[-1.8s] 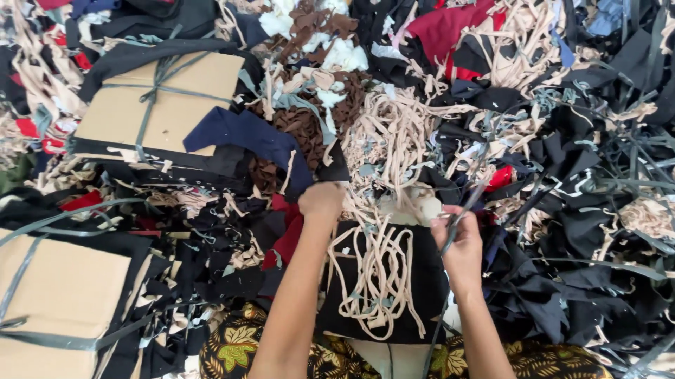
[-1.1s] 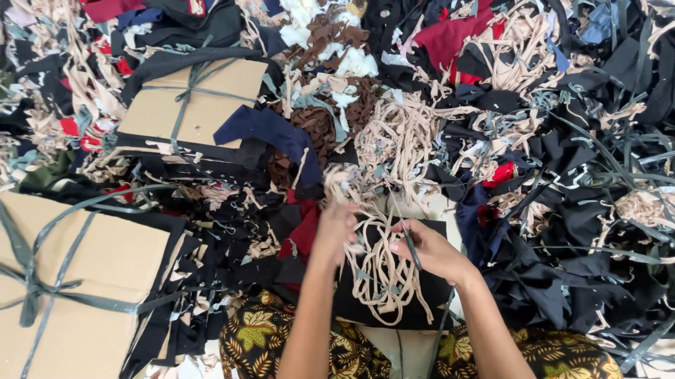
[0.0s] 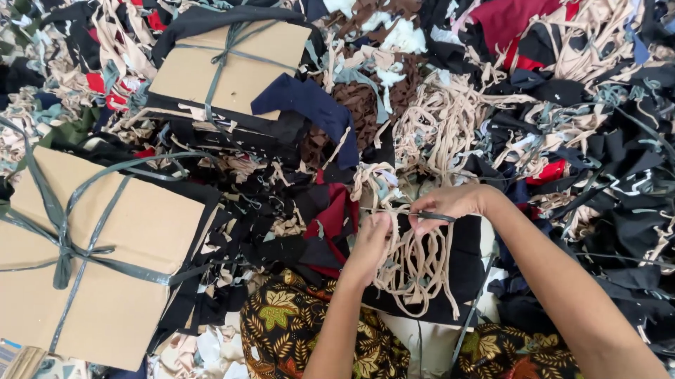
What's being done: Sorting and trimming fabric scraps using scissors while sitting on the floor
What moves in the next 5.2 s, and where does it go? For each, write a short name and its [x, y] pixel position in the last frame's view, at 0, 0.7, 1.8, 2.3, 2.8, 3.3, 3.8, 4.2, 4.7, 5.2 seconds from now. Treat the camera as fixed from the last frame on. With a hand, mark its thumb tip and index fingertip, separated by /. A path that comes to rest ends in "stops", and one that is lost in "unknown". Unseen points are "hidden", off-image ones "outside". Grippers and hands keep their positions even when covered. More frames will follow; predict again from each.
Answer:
black-handled scissors: [416, 215] [401, 224] [487, 314] [496, 312] [504, 310] [504, 300] [504, 291] [503, 283] stops
bunch of beige fabric strings: [374, 189] [372, 191] [332, 181] [316, 178] [313, 172] stops
clump of grey and beige scraps: hidden hidden hidden hidden [403, 151] [403, 151] [395, 136] [423, 100] [453, 30] hidden
left hand: [389, 216]/[387, 218] [388, 229]/[394, 240] [350, 169]/[361, 163] [352, 143]/[355, 144] [382, 169]/[382, 164] [382, 190]/[380, 156] [381, 157]/[383, 152] [374, 100]/[381, 94] [326, 96]/[326, 79] [413, 189]/[412, 167]
right hand: [413, 234]/[414, 228] [410, 246]/[409, 235] [487, 343]/[502, 322] unknown

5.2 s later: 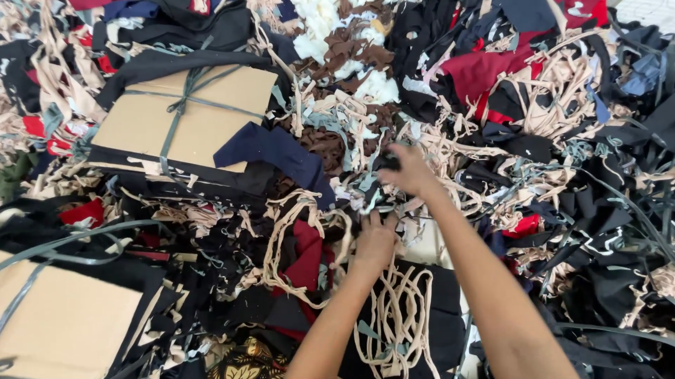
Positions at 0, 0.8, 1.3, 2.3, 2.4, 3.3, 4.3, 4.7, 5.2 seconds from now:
long black fabric strip: [388, 166] [474, 148] [469, 211] [430, 289] [431, 326] [472, 330] [421, 284] [328, 284] [337, 333]
handful of small grey and beige trimmings: [374, 189] [530, 96] [467, 234] [416, 345] [410, 342] outside stops
left hand: [393, 240]/[392, 217] [401, 198]/[409, 182] [422, 178]/[421, 161] [396, 317]/[394, 304] [372, 312]/[373, 305] [457, 313]/[476, 309] [335, 270]/[341, 252] [263, 291]/[268, 283] [340, 366]/[336, 350]
right hand: [376, 179]/[385, 149] [506, 90]/[513, 76] unknown

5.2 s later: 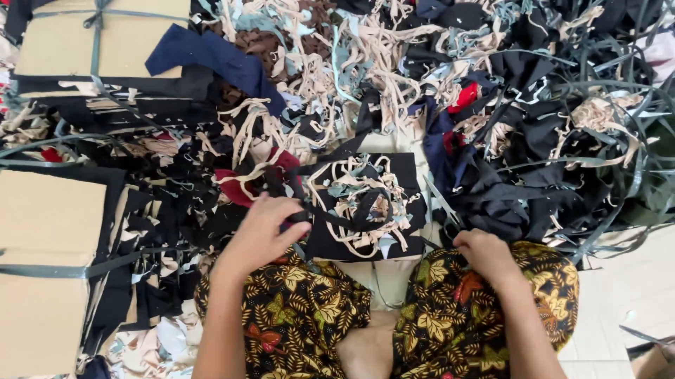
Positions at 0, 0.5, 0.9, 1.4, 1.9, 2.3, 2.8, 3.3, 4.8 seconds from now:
black-handled scissors: [445, 211] [446, 207] [413, 248] [353, 237] [342, 224] [336, 222] [346, 219] [359, 191] [423, 203]
long black fabric strip: [306, 211] [343, 180] [347, 189] [337, 195] [335, 201] [333, 206] [336, 210] [334, 205] [209, 151]
left hand: [309, 228]/[304, 218] [336, 191]/[353, 166] [337, 199]/[362, 181] [329, 211]/[353, 187] [335, 217]/[359, 203] [332, 221]/[357, 204] [332, 228]/[355, 203] [303, 228]/[330, 190] [142, 160]/[144, 162]
right hand: [460, 247]/[457, 242] [457, 226]/[459, 210] [427, 277]/[411, 249] [368, 258]/[351, 248] [352, 243]/[342, 236] [344, 241]/[334, 234] [340, 235]/[340, 231] [365, 206]/[366, 183] [406, 209]/[415, 190]

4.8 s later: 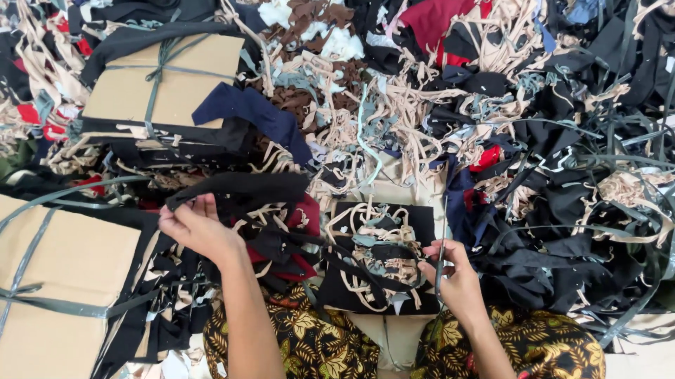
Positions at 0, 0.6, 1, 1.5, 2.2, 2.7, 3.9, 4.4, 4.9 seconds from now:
black-handled scissors: [440, 263] [464, 249] [461, 245] [463, 255] stops
long black fabric strip: [237, 192] [255, 188] [262, 196] [262, 196] [262, 196] [262, 196] hidden hidden hidden
tangle of dark and beige scraps: hidden hidden hidden hidden hidden [332, 164] [261, 165] [264, 192] [264, 192]
handful of pale mixed fabric shreds: hidden hidden hidden hidden hidden hidden [345, 168] [331, 166] [342, 156]
left hand: [178, 202]/[179, 204] [256, 198]/[229, 193] [394, 271]/[389, 247] [374, 272]/[366, 233] [386, 278]/[376, 244] [354, 238]/[353, 228] [227, 153]/[229, 153] [328, 186]/[327, 177] [331, 161]/[331, 155]
right hand: [422, 266]/[433, 248] [446, 270]/[471, 249] [469, 274]/[479, 257] [385, 270]/[385, 242] [409, 265]/[410, 250] [319, 172]/[328, 141] [412, 115]/[406, 108] [345, 197]/[333, 174] [357, 162]/[351, 156]

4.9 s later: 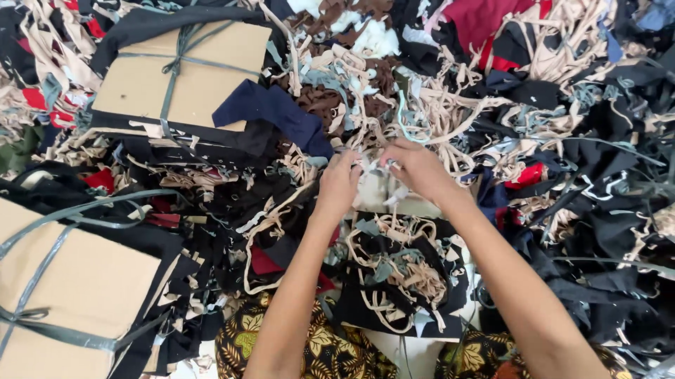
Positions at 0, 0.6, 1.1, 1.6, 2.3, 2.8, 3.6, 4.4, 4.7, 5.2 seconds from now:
handful of pale mixed fabric shreds: [371, 163] [395, 297] [406, 288] [410, 283] [412, 285] [428, 289] [416, 283] [411, 300] [435, 321] [435, 321]
left hand: [357, 167]/[357, 160] [392, 323]/[378, 286] [384, 299]/[380, 292] [406, 343]/[399, 306] [391, 313]/[391, 301] [434, 315]/[419, 272] [363, 288]/[341, 267] [359, 307]/[352, 282] [350, 303]/[345, 281] [354, 307]/[339, 284]
right hand: [387, 171]/[381, 165] [416, 323]/[398, 315] [430, 308]/[430, 299] [427, 338]/[437, 319] [434, 320]/[434, 321] [433, 278]/[436, 261] [446, 257]/[444, 244] [423, 283]/[421, 266] [497, 287]/[499, 272] [480, 294]/[505, 274]

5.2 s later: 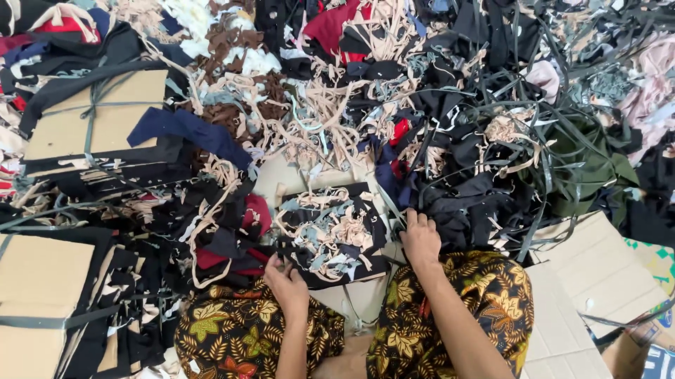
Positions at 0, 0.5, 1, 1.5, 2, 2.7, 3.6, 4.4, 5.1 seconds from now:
black-handled scissors: [398, 214] [398, 214] [400, 228] [401, 228] [401, 228] [382, 208] [390, 217] [395, 230] [354, 256]
wide black fabric piece: hidden hidden hidden hidden [220, 210] [324, 201] [318, 228] [304, 196] [331, 234]
left hand: [292, 271]/[276, 256] [303, 263]/[272, 256] [306, 262]/[272, 257] [305, 257]/[277, 255] [242, 222]/[216, 212] [311, 212]/[296, 183] [306, 187]/[312, 165] [310, 206]/[314, 165] [329, 250]/[352, 215]
right hand: [401, 236]/[411, 212] [403, 237]/[410, 221] [403, 249]/[409, 233] [403, 250]/[411, 233] [398, 249]/[410, 235] [382, 215]/[384, 205] [382, 257]/[379, 251] [396, 250]/[393, 229] [370, 282]/[345, 268]

